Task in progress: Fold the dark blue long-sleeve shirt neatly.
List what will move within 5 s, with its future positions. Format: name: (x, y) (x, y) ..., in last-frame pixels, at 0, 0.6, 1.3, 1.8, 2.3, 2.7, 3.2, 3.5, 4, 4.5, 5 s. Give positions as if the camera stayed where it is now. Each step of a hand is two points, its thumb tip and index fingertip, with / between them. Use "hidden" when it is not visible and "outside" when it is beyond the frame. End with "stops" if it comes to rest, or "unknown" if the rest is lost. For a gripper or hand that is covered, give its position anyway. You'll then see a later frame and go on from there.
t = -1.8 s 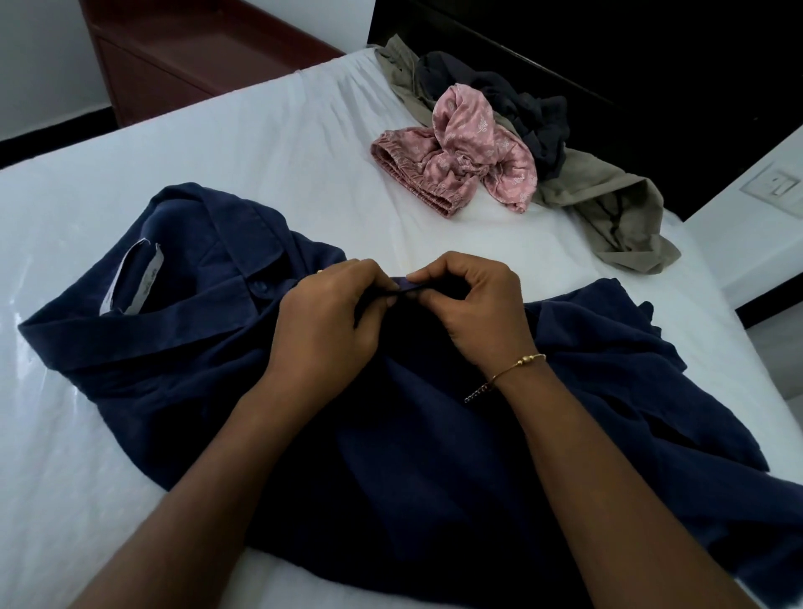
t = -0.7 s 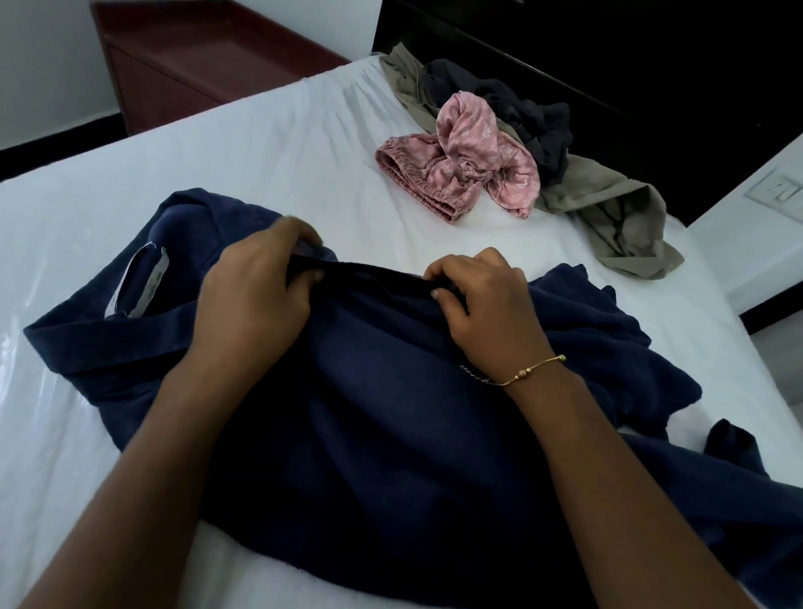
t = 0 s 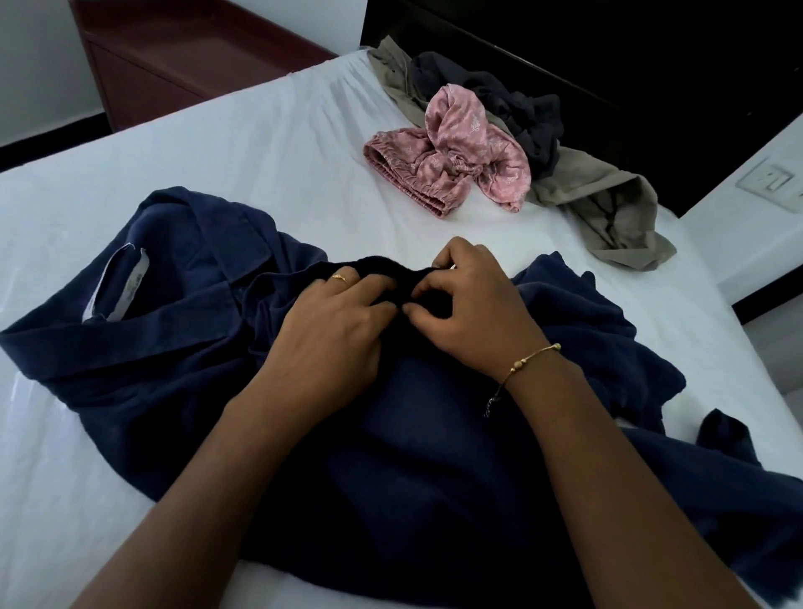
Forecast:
dark blue long-sleeve shirt: (395, 421) (393, 419) (396, 415) (392, 418) (387, 421) (392, 418) (388, 416) (386, 418) (382, 418) (371, 415) (372, 411)
left hand: (363, 324)/(371, 320) (380, 286)/(377, 271) (377, 284)/(372, 278) (367, 280)/(361, 274) (372, 284)/(367, 279) (361, 279)/(363, 280) (353, 292)/(355, 267) (355, 289)/(358, 263) (357, 286)/(361, 276) (342, 268)/(357, 271) (331, 262)/(347, 245)
right hand: (387, 305)/(396, 299) (392, 284)/(388, 281) (391, 270)/(390, 239) (380, 289)/(389, 250) (394, 286)/(392, 262) (390, 296)/(380, 273) (378, 291)/(372, 271) (378, 289)/(377, 280) (387, 294)/(378, 287) (378, 283)/(357, 261) (403, 274)/(384, 271)

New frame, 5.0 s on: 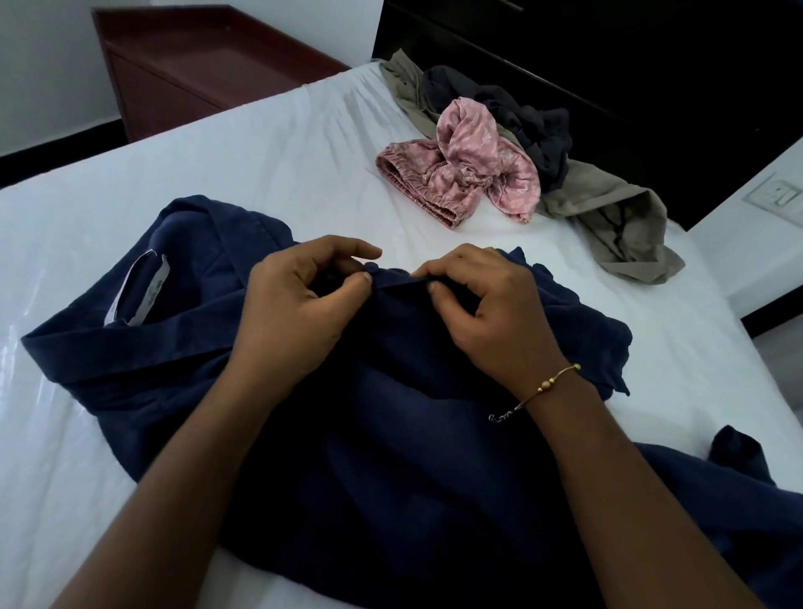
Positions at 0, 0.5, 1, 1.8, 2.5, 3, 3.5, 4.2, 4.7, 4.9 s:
dark blue long-sleeve shirt: (383, 421) (386, 418) (392, 412) (396, 416) (422, 427) (419, 430) (401, 423) (408, 426) (398, 423) (398, 424)
left hand: (347, 271)/(363, 255) (278, 253)/(309, 254) (358, 275)/(327, 287) (329, 247)/(315, 276) (405, 313)/(425, 303) (389, 316)/(380, 337) (386, 277)/(387, 258) (411, 304)/(403, 285) (397, 303)/(381, 289) (399, 301)/(384, 291)
right hand: (415, 284)/(396, 280) (496, 287)/(466, 265) (514, 251)/(479, 217) (444, 259)/(428, 238) (452, 258)/(440, 252) (395, 312)/(399, 303) (394, 287)/(393, 270) (411, 278)/(408, 266) (401, 283)/(395, 282) (400, 285)/(394, 279)

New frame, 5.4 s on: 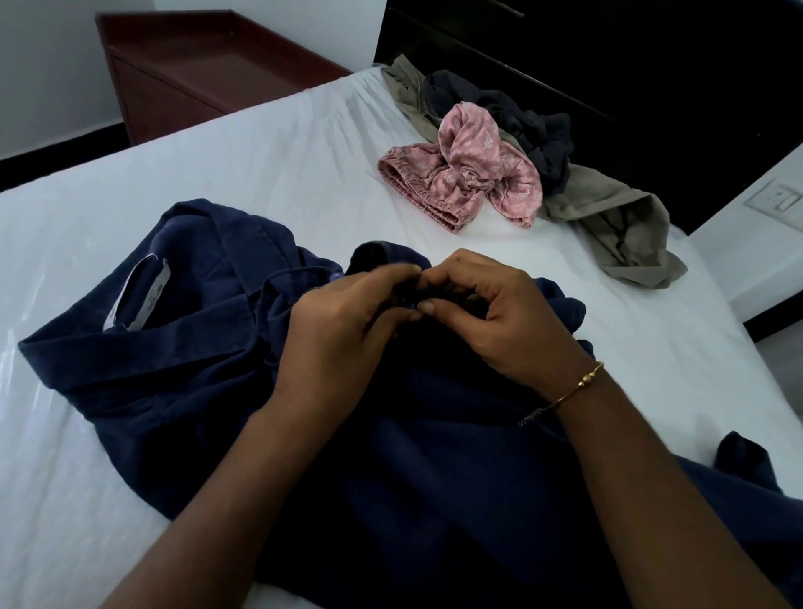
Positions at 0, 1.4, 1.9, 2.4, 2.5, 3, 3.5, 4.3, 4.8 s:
dark blue long-sleeve shirt: (401, 433) (393, 429) (399, 418) (402, 419) (407, 419) (426, 460) (427, 437) (417, 423) (421, 428)
left hand: (397, 302)/(385, 260) (384, 296)/(376, 282) (313, 255)/(331, 257) (367, 318)/(345, 290) (363, 319)/(372, 303) (452, 353)/(460, 354) (436, 308)/(431, 291) (408, 308)/(403, 289) (399, 309)/(410, 277)
right hand: (405, 303)/(393, 289) (446, 309)/(420, 292) (606, 273)/(582, 258) (436, 316)/(435, 293) (433, 317)/(438, 294) (426, 329)/(427, 315) (438, 280)/(448, 293) (431, 290)/(414, 283) (433, 277)/(427, 272)

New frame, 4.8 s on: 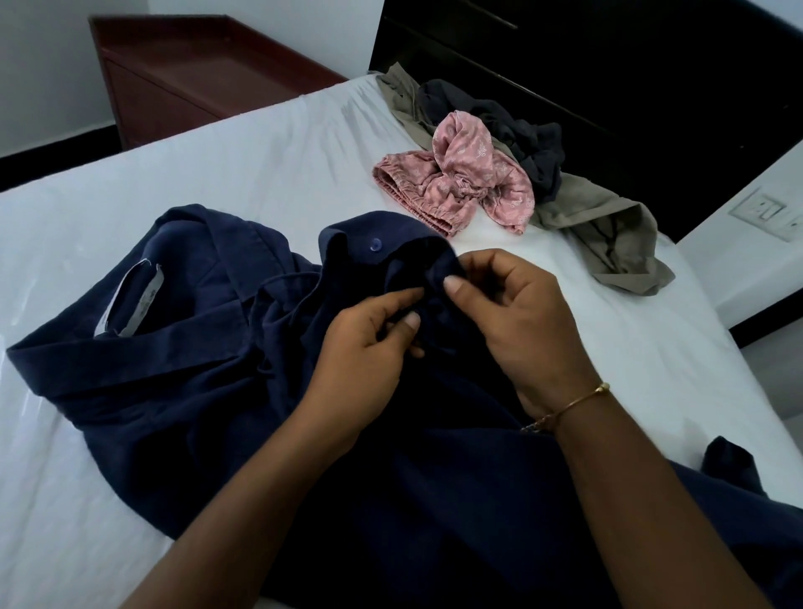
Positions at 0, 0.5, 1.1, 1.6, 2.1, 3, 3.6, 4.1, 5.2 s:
dark blue long-sleeve shirt: (414, 433) (405, 435) (398, 434) (398, 435) (396, 435) (400, 434) (399, 434) (368, 445) (443, 426)
left hand: (393, 315)/(404, 283) (403, 320)/(393, 297) (393, 311)/(384, 301) (393, 312)/(389, 301) (376, 310)/(370, 305) (391, 310)/(384, 313) (383, 304)/(357, 297) (366, 320)/(357, 311) (531, 170)/(518, 168)
right hand: (426, 283)/(421, 278) (407, 305)/(411, 288) (401, 303)/(397, 285) (404, 300)/(398, 297) (385, 309)/(380, 294) (397, 300)/(394, 303) (400, 292)/(395, 296) (368, 331)/(365, 339) (443, 318)/(449, 281)

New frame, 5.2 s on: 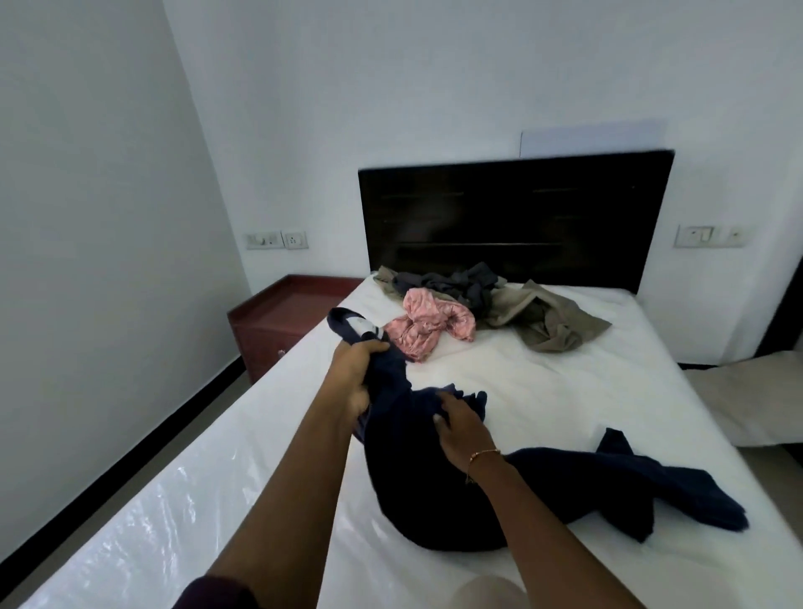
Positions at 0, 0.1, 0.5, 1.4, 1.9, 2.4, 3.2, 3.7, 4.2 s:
dark blue long-sleeve shirt: (420, 465) (447, 453) (534, 386) outside outside outside outside hidden (576, 382)
left hand: (385, 345)/(387, 343) (423, 297)/(424, 297) (622, 214)/(621, 189) outside outside outside unknown
right hand: (421, 408)/(423, 385) (428, 358)/(426, 340) (545, 269)/(557, 226) outside outside outside outside outside outside

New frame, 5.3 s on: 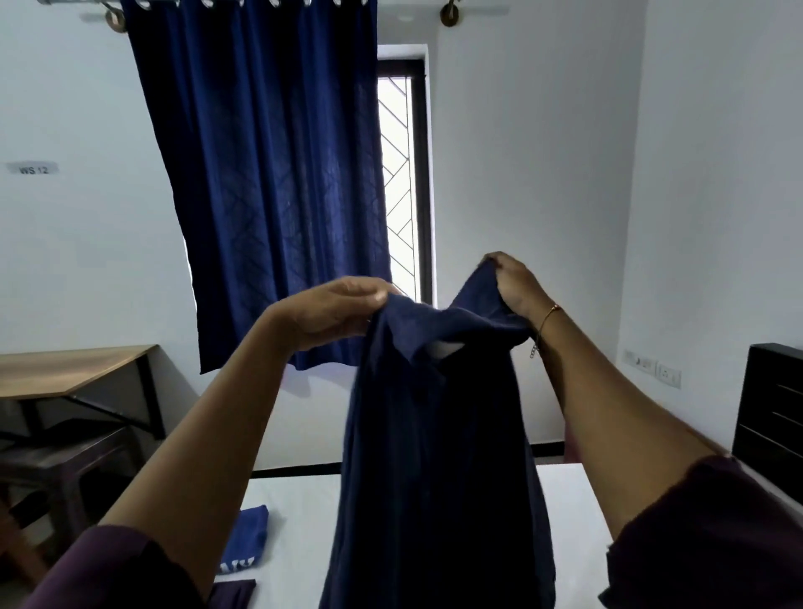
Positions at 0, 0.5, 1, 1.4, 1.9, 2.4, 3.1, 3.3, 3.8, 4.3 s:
dark blue long-sleeve shirt: (439, 477) (424, 468) (405, 486) (418, 533) outside outside outside outside outside outside
left hand: (374, 291)/(389, 304) (398, 278)/(404, 297) (385, 281)/(397, 297) (347, 326)/(367, 314) (205, 416)/(209, 377) (97, 443)/(137, 410) (93, 511)/(148, 483) (107, 517)/(149, 514) (166, 468)/(172, 480) (141, 392)/(156, 412)
right hand: (478, 277)/(456, 272) (434, 260)/(419, 259) (382, 296)/(388, 313) (415, 330)/(406, 345) (516, 381)/(504, 373) (488, 423)/(516, 462) (512, 475)/(510, 512) (531, 459)/(518, 462) (494, 495)/(506, 484) (531, 421)/(538, 451)

